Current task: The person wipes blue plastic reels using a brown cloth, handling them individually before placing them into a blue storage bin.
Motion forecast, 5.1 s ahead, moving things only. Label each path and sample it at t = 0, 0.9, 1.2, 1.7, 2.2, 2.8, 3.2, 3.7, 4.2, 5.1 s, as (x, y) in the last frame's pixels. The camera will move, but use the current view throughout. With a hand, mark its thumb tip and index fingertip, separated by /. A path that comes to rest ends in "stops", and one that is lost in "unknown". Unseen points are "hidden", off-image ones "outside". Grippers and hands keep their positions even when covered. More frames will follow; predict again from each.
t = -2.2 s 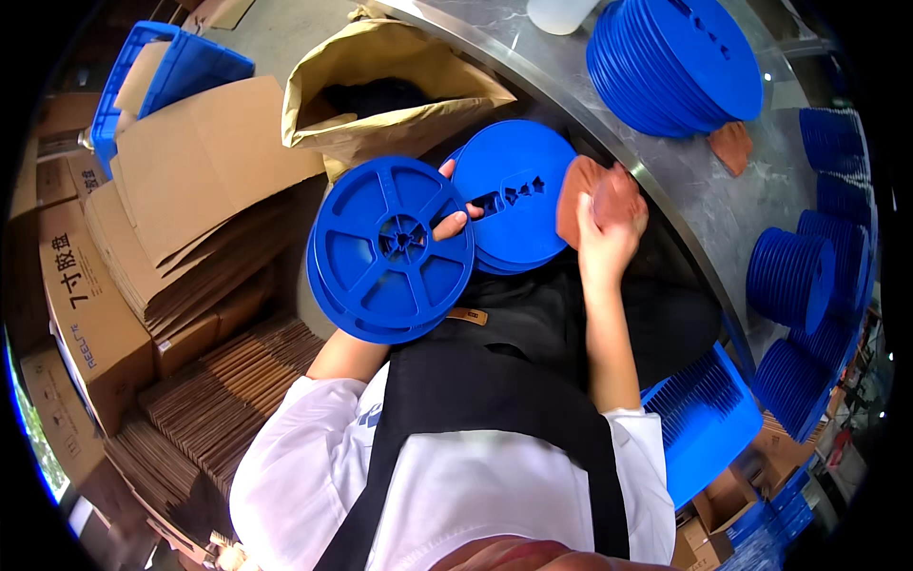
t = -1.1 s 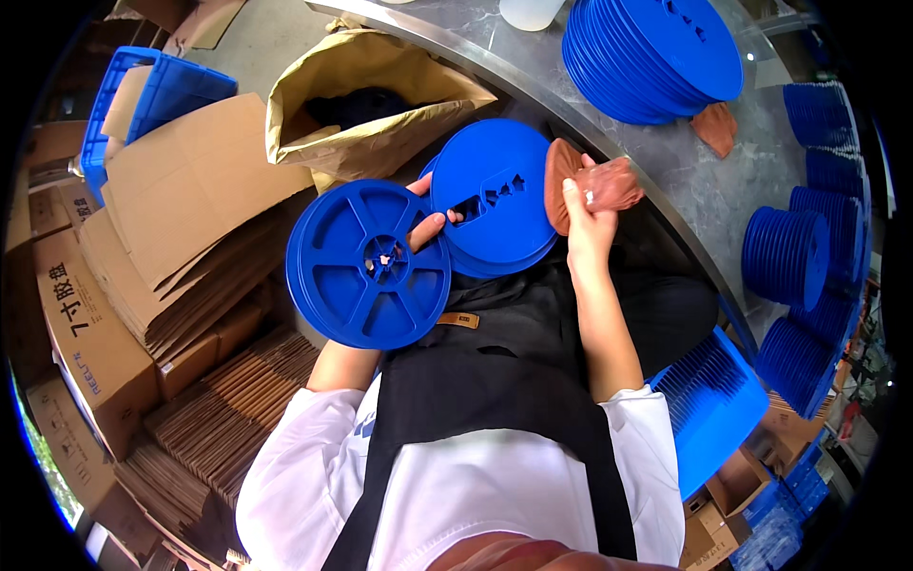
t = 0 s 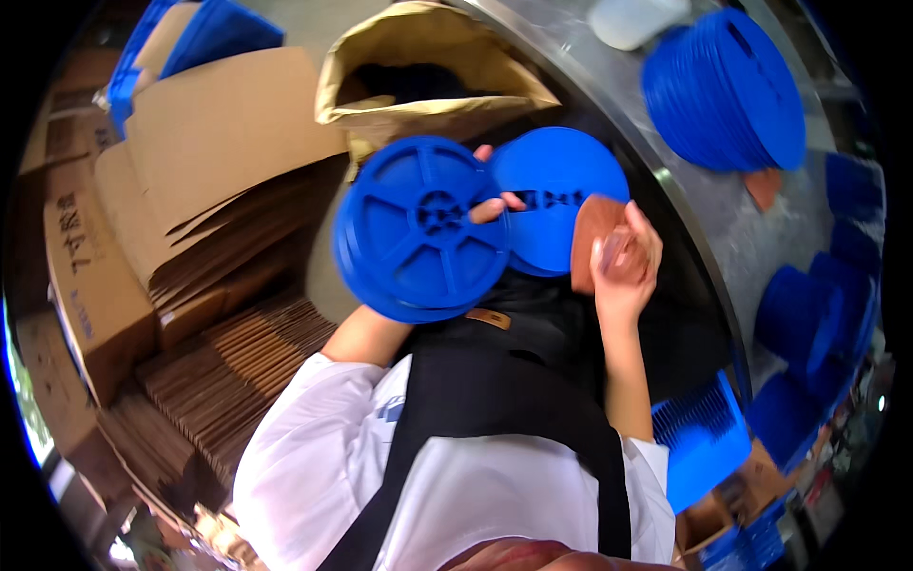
brown cloth wiping pad: (602, 246) (497, 249) (636, 220) (540, 234) (518, 221) (506, 253) (484, 191) (635, 209) (542, 236) (523, 237)
stack of blue plastic reels: (456, 221) (433, 229) (452, 228) (463, 222) (448, 221) (434, 233) (432, 238) (441, 225) (457, 217) (440, 239)
left hand: (500, 203)/(485, 154) (491, 214)/(494, 160) (491, 208)/(497, 160) (527, 194)/(520, 148) (516, 194)/(505, 145) (484, 225)/(478, 177) (486, 216)/(483, 169) (483, 227)/(483, 183) (511, 212)/(512, 169) (498, 226)/(497, 188)
right hand: (594, 244)/(620, 222) (520, 238)/(519, 223) (617, 211)/(641, 189) (524, 235)/(550, 208) (518, 230)/(535, 197) (524, 258)/(530, 244) (515, 204)/(515, 174) (622, 202)/(640, 187) (530, 236)/(554, 207) (536, 242)/(548, 231)

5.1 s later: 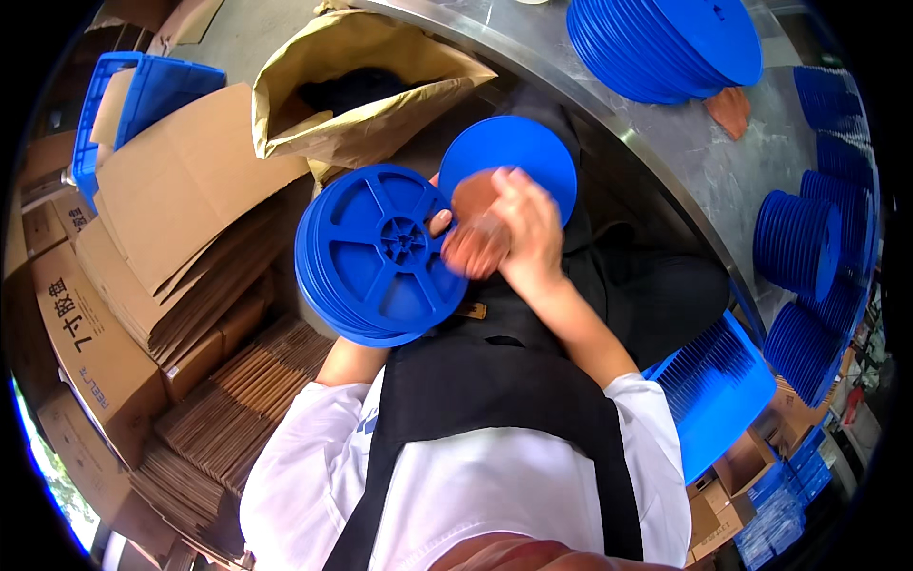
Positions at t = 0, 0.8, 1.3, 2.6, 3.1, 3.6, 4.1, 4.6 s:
brown cloth wiping pad: (478, 221) (544, 214) (504, 178) (699, 296) (710, 305) (707, 312) (743, 325) (726, 311)
stack of blue plastic reels: (399, 243) (396, 244) (399, 211) (638, 129) (657, 81) (737, 126) stops
blue plastic reel: hidden hidden hidden (668, 145) (690, 86) (781, 155) (745, 235) (737, 220)
left hand: (445, 218)/(439, 179) (452, 221)/(449, 185) (458, 191)/(462, 164) (666, 94)/(669, 90) (670, 43)/(675, 40) (756, 111)/(764, 85) (721, 190)/(721, 156) (711, 181)/(704, 126)
right hand: (494, 223)/(501, 209) (548, 206)/(559, 199) (481, 186)/(495, 153) (705, 293)/(710, 269) (713, 313)/(710, 283) (716, 309)/(720, 290) (758, 312)/(761, 280) (741, 316)/(747, 272)

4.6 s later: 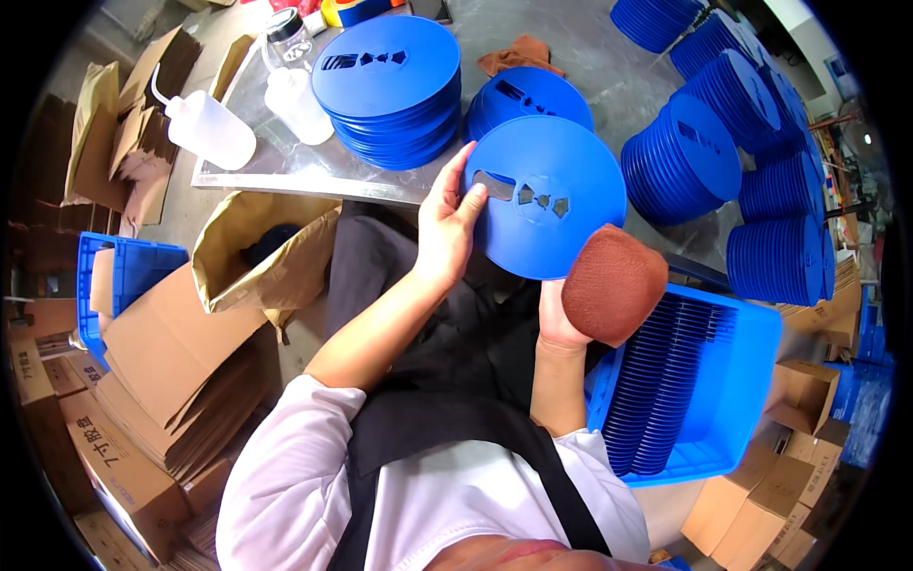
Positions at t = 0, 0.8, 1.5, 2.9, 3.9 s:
brown cloth wiping pad: (613, 285) (623, 282) (561, 139) (549, 265) (375, 299)
blue plastic reel: (544, 198) (567, 193) (520, 115) (535, 116) (535, 116)
stack of blue plastic reels: (695, 153) (695, 153) (695, 153) (473, 210) (370, 276)
left hand: (492, 186)/(474, 144) (492, 141)/(502, 137) (470, 104)/(449, 84) (399, 237)/(395, 189) (340, 322)/(321, 293)
right hand: (635, 280)/(616, 235) (638, 272)/(627, 234) (582, 141)/(574, 122) (582, 267)/(565, 205) (385, 298)/(378, 273)

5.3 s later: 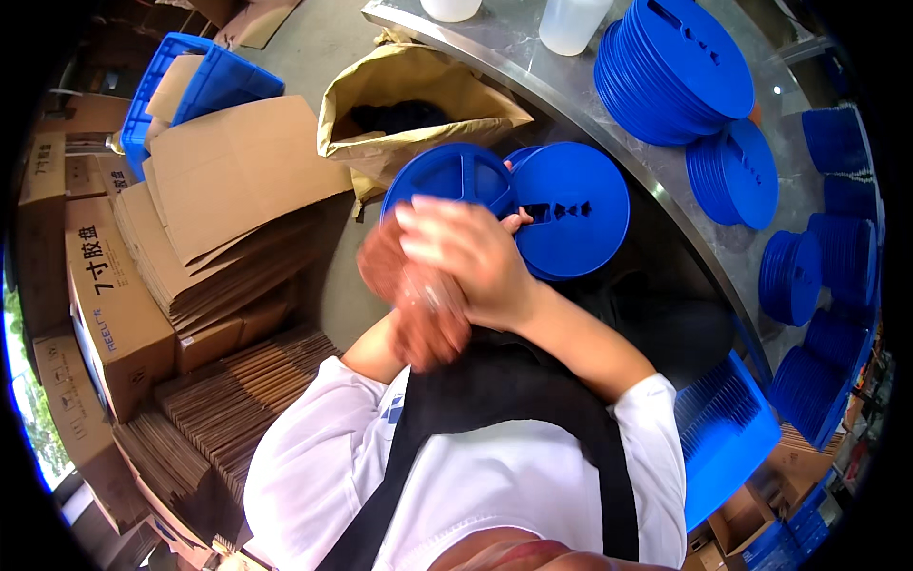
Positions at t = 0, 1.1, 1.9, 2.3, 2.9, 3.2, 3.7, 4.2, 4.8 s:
brown cloth wiping pad: (409, 285) (494, 174) (564, 205) (391, 204) (523, 220) (588, 189) (543, 240) (603, 211) (500, 221)
stack of blue plastic reels: (531, 211) (493, 229) (488, 225) (497, 232) (469, 243) (465, 243) (462, 241) (476, 226) hidden
right hand: (435, 264)/(426, 234) (524, 199)/(526, 162) (535, 208)/(549, 181) (427, 214)/(414, 171) (538, 236)/(546, 211) (572, 198)/(594, 173) (555, 232)/(559, 213) (558, 218)/(572, 185) (502, 231)/(505, 196)

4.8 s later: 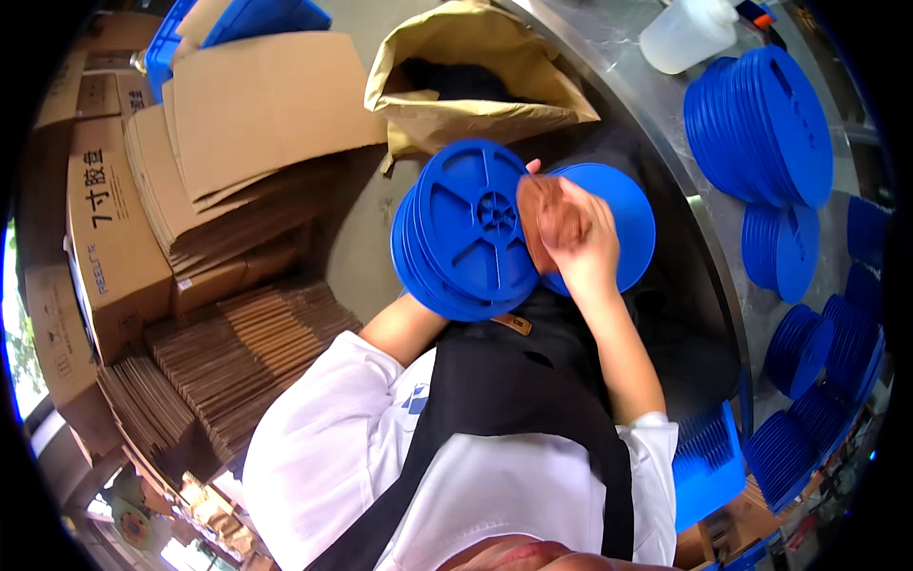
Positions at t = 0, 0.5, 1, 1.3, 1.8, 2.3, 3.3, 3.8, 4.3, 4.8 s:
brown cloth wiping pad: (548, 223) (565, 227) (523, 177) (532, 265) (669, 247) (699, 264) (643, 160) (542, 259) (510, 225) (659, 256)
right hand: (547, 233)/(560, 199) (573, 241)/(593, 220) (555, 200)/(562, 168) (553, 259)/(550, 242) (662, 237)/(665, 225) (703, 266)/(699, 227) (633, 171)/(624, 109) (559, 264)/(567, 236) (541, 237)/(538, 200) (646, 246)/(666, 230)

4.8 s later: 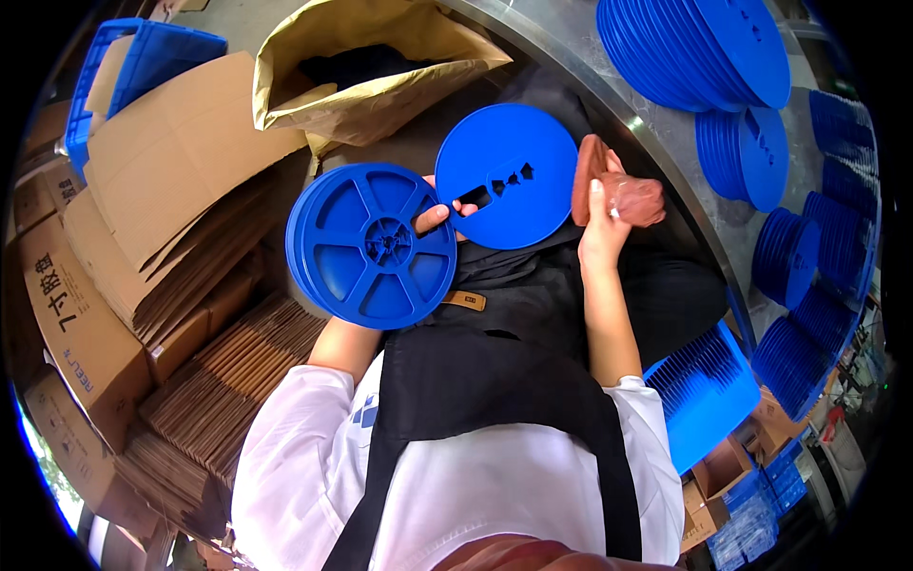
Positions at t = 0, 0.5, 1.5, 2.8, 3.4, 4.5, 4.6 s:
brown cloth wiping pad: (608, 188) (643, 186) (670, 264) (758, 265) stops
stack of blue plastic reels: hidden (403, 222) (439, 203) (490, 241) (485, 239) (495, 240) (499, 239)
right hand: (591, 182)/(609, 160) (647, 188)/(628, 143) (654, 261)/(677, 245) (745, 319)/(750, 226) (742, 314)/(747, 224) (753, 309)/(733, 208) (751, 315)/(733, 211)

